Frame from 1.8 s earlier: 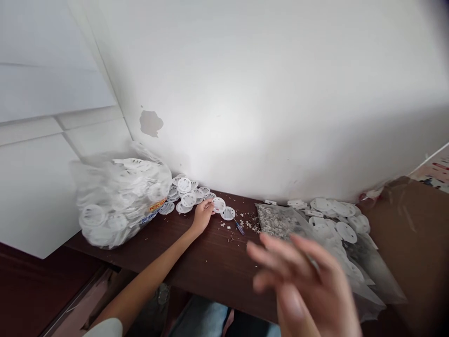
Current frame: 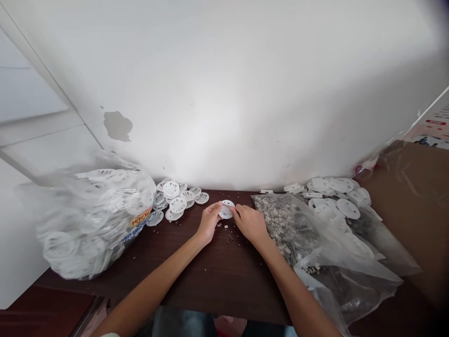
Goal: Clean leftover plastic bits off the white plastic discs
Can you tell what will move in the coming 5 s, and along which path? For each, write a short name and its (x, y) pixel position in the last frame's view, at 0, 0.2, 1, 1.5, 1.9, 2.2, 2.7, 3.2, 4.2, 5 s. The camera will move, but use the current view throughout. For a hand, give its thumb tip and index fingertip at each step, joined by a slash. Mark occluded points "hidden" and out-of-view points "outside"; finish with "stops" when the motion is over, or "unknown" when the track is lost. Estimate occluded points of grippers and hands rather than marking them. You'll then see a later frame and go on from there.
white plastic disc: (226, 209) (224, 209) (226, 211) (222, 207) (215, 200) (214, 205) (215, 199) (201, 195) (213, 209) (222, 211)
blue-handled craft knife: (232, 209) (230, 209) (234, 212) (234, 212) (237, 208) (240, 205) (240, 206) (240, 207) (232, 215) (230, 215)
left hand: (223, 202)/(227, 205) (220, 201)/(225, 207) (222, 204)/(226, 207) (218, 202)/(222, 200) (217, 204)/(217, 198) (210, 198)/(212, 197) (212, 197)/(213, 193) (205, 194)/(199, 192) (216, 204)/(219, 202) (218, 204)/(222, 209)
right hand: (232, 209)/(237, 215) (229, 210)/(234, 216) (232, 212)/(237, 220) (233, 212)/(240, 220) (238, 208)/(244, 216) (234, 208)/(239, 214) (233, 207)/(232, 206) (232, 207)/(233, 207) (229, 214)/(231, 221) (229, 214)/(231, 221)

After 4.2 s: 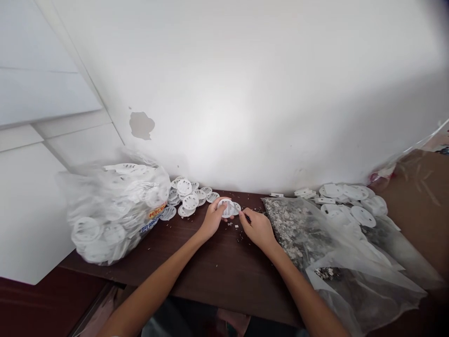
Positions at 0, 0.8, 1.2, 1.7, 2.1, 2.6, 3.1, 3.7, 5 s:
white plastic disc: (225, 207) (234, 209) (223, 206) (238, 211) (235, 203) (235, 205) (236, 207) (235, 208) (232, 201)
right hand: (241, 213)/(242, 220) (240, 213)/(242, 220) (243, 207)/(243, 209) (239, 218)/(237, 210) (240, 218)/(239, 210) (241, 212)/(249, 224) (241, 213)/(248, 224) (241, 214)/(246, 225) (239, 215)/(244, 224)

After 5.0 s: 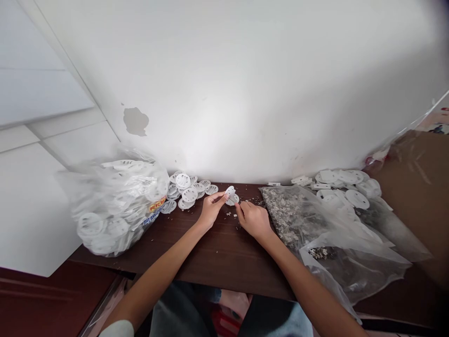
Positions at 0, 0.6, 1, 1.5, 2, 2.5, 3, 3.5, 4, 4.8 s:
white plastic disc: (229, 192) (228, 198) (228, 199) (229, 200) (229, 200) (227, 195) (226, 194) (225, 199) (218, 223) (215, 228)
blue-handled craft knife: (236, 205) (239, 202) (238, 202) (238, 203) (238, 205) (237, 204) (238, 204) (241, 204) (230, 224) (226, 234)
left hand: (229, 196)/(229, 194) (223, 192)/(225, 193) (226, 193)/(226, 196) (226, 194)/(226, 198) (228, 197)/(224, 201) (228, 195)/(226, 201) (228, 195)/(227, 198) (221, 194)/(222, 196) (214, 228)/(221, 224) (210, 239)/(215, 238)
right hand: (237, 205)/(242, 213) (238, 201)/(245, 213) (237, 202)/(243, 214) (237, 202)/(242, 214) (237, 204)/(242, 214) (237, 205)/(241, 214) (238, 203)/(242, 211) (235, 203)/(240, 200) (223, 226)/(219, 226) (219, 239)/(219, 235)

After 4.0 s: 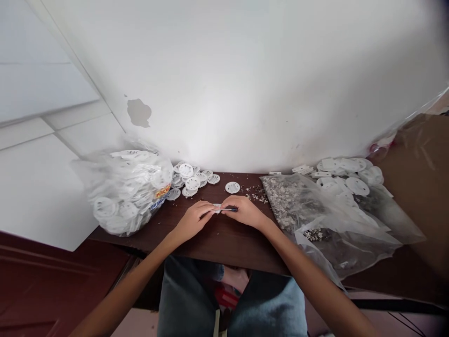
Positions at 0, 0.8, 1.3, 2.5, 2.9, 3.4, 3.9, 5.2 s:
blue-handled craft knife: (229, 209) (224, 219) (221, 219) (221, 212) (237, 209) stops
left hand: (214, 213)/(220, 210) (210, 223)/(215, 222) (211, 223)/(214, 224) (209, 220)/(213, 219) (210, 220)/(210, 210) (209, 219)/(208, 215) (210, 220)/(211, 219) (210, 221)/(210, 222)
right hand: (223, 211)/(219, 211) (219, 223)/(219, 220) (216, 222)/(217, 219) (222, 213)/(224, 208) (214, 221)/(217, 219) stops

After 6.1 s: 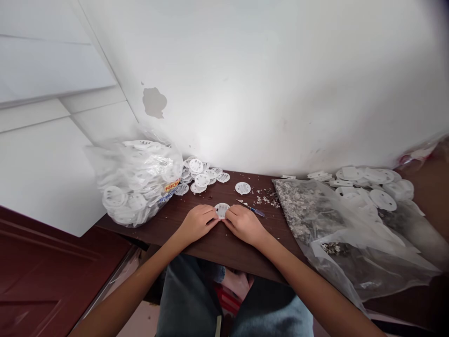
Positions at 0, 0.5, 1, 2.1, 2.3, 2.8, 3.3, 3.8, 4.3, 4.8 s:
white plastic disc: (222, 211) (223, 212) (225, 214) (231, 199) (234, 196) (234, 195) (240, 208) (223, 212) stops
left hand: (219, 219)/(218, 222) (218, 218)/(220, 219) (214, 216)/(220, 216) (225, 190)/(229, 185) (230, 188)/(234, 188) (228, 189)/(232, 188) (234, 210)/(239, 192) (218, 215)/(223, 216) (215, 224)/(218, 220) (220, 223)/(220, 223)
right hand: (224, 219)/(228, 222) (223, 221)/(226, 222) (223, 226)/(225, 211) (237, 197)/(236, 199) (241, 192)/(239, 194) (242, 192)/(241, 198) (237, 200)/(233, 205) (230, 219)/(227, 214) (228, 220)/(227, 221) (226, 222)/(227, 224)

